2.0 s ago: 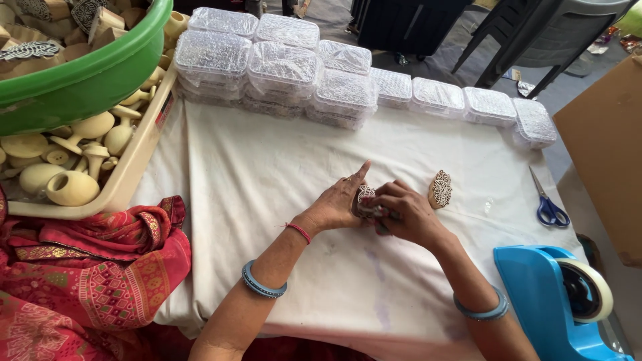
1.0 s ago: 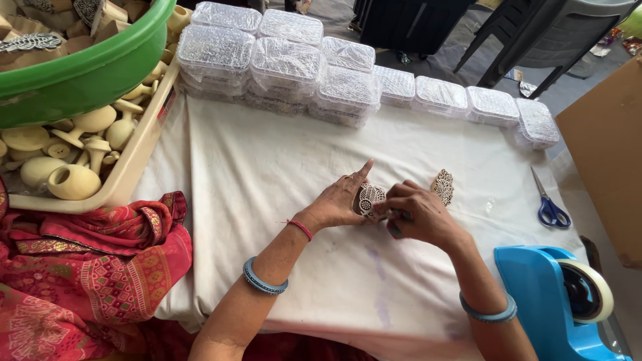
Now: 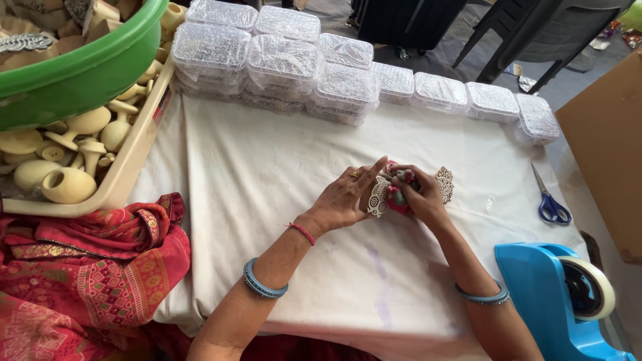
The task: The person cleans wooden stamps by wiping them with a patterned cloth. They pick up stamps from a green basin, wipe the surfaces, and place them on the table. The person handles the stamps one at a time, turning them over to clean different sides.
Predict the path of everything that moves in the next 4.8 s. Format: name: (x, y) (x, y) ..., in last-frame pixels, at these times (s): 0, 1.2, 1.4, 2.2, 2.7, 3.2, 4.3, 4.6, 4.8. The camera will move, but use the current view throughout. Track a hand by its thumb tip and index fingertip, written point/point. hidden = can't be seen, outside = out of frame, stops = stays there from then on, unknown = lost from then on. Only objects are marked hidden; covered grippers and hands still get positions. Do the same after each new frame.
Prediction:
owl-shaped carved wooden stamp: (376, 197) (382, 186) (383, 182) (381, 183) (381, 175) (383, 171) (375, 186) (371, 182) (365, 183)
small red and green patterned cloth: (399, 191) (406, 200) (417, 191) (406, 190) (401, 192) (394, 200) (388, 216) (389, 214) (404, 200)
left hand: (377, 221)/(383, 157) (378, 194)/(378, 183) (375, 192)/(376, 181) (376, 194)/(375, 183) (374, 187)/(372, 177) (378, 188)/(372, 178) (368, 174)/(368, 173) (362, 170)/(362, 172) (361, 168)/(359, 173)
right hand: (394, 183)/(391, 171) (392, 180)/(400, 191) (413, 168)/(410, 171) (395, 177)/(398, 165) (396, 178)/(402, 159) (390, 186)/(390, 171) (374, 208)/(371, 194) (374, 199)/(373, 203) (390, 184)/(390, 190)

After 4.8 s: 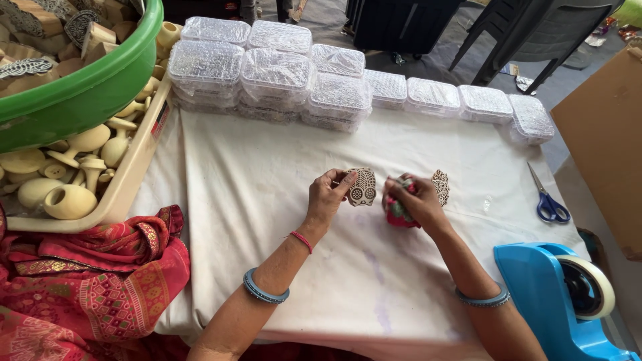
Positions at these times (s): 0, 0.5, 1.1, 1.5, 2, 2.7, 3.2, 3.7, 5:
owl-shaped carved wooden stamp: (361, 188) (359, 198) (358, 205) (362, 204) (357, 203) (357, 202) (354, 202) stops
small red and green patterned cloth: (400, 204) (377, 207) (380, 207) (380, 204) (376, 210) (370, 220) (374, 215) (371, 215) (371, 209)
left hand: (356, 173)/(355, 178) (360, 179)/(357, 188) (363, 185)/(356, 191) (369, 192)/(361, 182) (366, 223)/(366, 170) (359, 217)/(364, 166) stops
right hand: (386, 188)/(386, 194) (374, 200)/(371, 184) (380, 205)/(370, 192) (382, 204)/(376, 186) (376, 212)/(366, 190) (373, 215)/(362, 202) (375, 209)/(367, 196) (362, 214)/(365, 192) (362, 212)/(361, 192)

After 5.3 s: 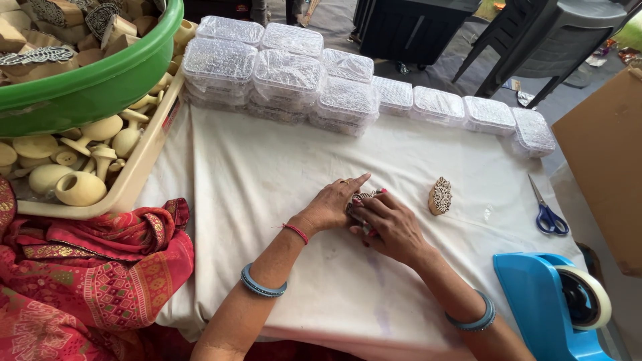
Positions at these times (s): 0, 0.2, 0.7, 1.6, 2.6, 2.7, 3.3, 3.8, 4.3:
small red and green patterned cloth: (368, 225) (378, 212) (379, 212) (375, 222) (383, 225) (383, 223) (385, 224) (383, 226) (375, 235)
right hand: (353, 227)/(354, 207) (365, 215)/(369, 195) (366, 217)/(371, 193) (360, 222)/(363, 200) (373, 227)/(363, 206) (371, 225)/(367, 203) (383, 223)/(369, 201) (382, 230)/(363, 209) (376, 239)/(356, 220)

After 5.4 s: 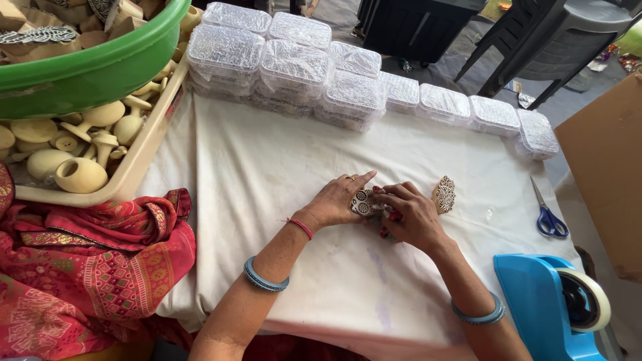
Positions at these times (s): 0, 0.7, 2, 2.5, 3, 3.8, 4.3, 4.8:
small red and green patterned cloth: (388, 220) (377, 225) (395, 227) (390, 224) (378, 223) (390, 230) (385, 230) (378, 228)
right hand: (385, 219)/(372, 198) (378, 231)/(363, 196) (393, 234)/(370, 211) (386, 224)/(372, 196) (381, 230)/(363, 197) (387, 232)/(368, 208) (387, 241)/(362, 208) (381, 237)/(362, 201)

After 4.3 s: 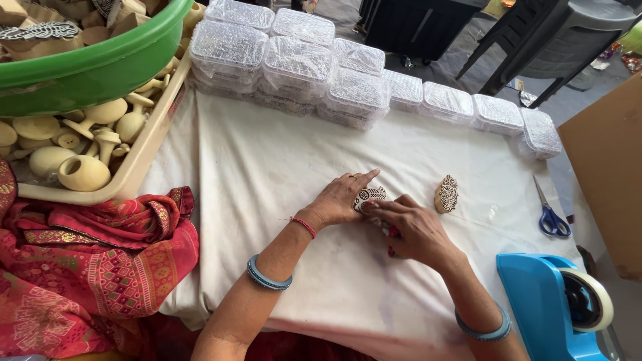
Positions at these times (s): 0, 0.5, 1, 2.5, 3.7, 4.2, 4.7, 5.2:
owl-shaped carved wooden stamp: (368, 199) (369, 200) (368, 199) (389, 187) (384, 194) (380, 190) stops
small red and green patterned cloth: (389, 231) (382, 229) (391, 225) (401, 207) (387, 216) (375, 216) (384, 208) (386, 208)
left hand: (371, 219)/(378, 168) (366, 216)/(379, 170) (374, 218)/(378, 168) (392, 199)/(389, 178) (379, 201)/(381, 185) (378, 197)/(377, 182) (377, 208)/(380, 175) (381, 207)/(383, 179)
right hand: (391, 242)/(367, 209) (385, 238)/(366, 201) (394, 231)/(380, 198) (402, 201)/(410, 169) (386, 218)/(379, 193) (381, 220)/(372, 197) (390, 215)/(388, 185) (390, 216)/(389, 184)

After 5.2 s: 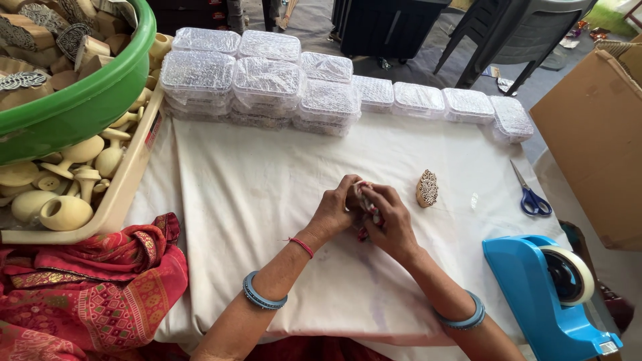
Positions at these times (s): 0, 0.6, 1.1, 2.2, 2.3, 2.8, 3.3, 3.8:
owl-shaped carved wooden stamp: (356, 194) (359, 192) (357, 187) (370, 192) (374, 192) (409, 174) (408, 181) (410, 183)
small red and green patterned cloth: (366, 210) (367, 219) (371, 212) (377, 239) (377, 239) (384, 236) stops
left hand: (363, 209)/(361, 181) (367, 204)/(357, 178) (368, 201)/(353, 173) (362, 207)/(376, 181) (365, 208)/(376, 181) (364, 227)/(379, 200) (366, 229)/(376, 211) (367, 221)/(374, 210)
right hand: (372, 217)/(366, 186) (375, 216)/(365, 205) (377, 211)/(380, 183) (369, 204)/(376, 178) (370, 205)/(375, 181) (399, 187)/(422, 171) (396, 193)/(421, 182) (392, 194)/(409, 169)

